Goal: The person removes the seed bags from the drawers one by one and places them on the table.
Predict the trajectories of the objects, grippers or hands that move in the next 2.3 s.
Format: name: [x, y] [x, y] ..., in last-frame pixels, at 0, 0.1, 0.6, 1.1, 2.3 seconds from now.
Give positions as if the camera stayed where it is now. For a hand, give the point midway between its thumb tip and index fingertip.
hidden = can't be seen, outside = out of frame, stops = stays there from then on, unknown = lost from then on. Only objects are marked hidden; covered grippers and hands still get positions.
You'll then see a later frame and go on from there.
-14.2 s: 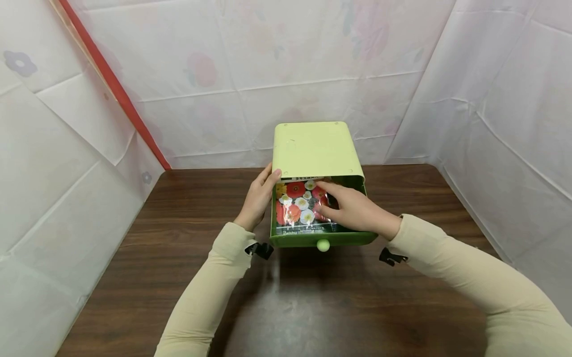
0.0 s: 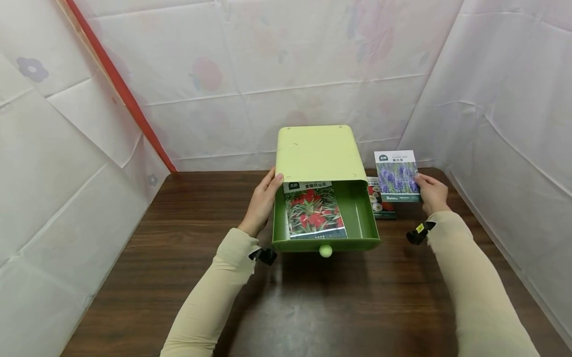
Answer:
seed bag with purple lavender: [397, 177] [397, 180] [395, 192] [393, 196] [392, 200]
right hand: [411, 175] [411, 179] [409, 190] [407, 196] [398, 172]

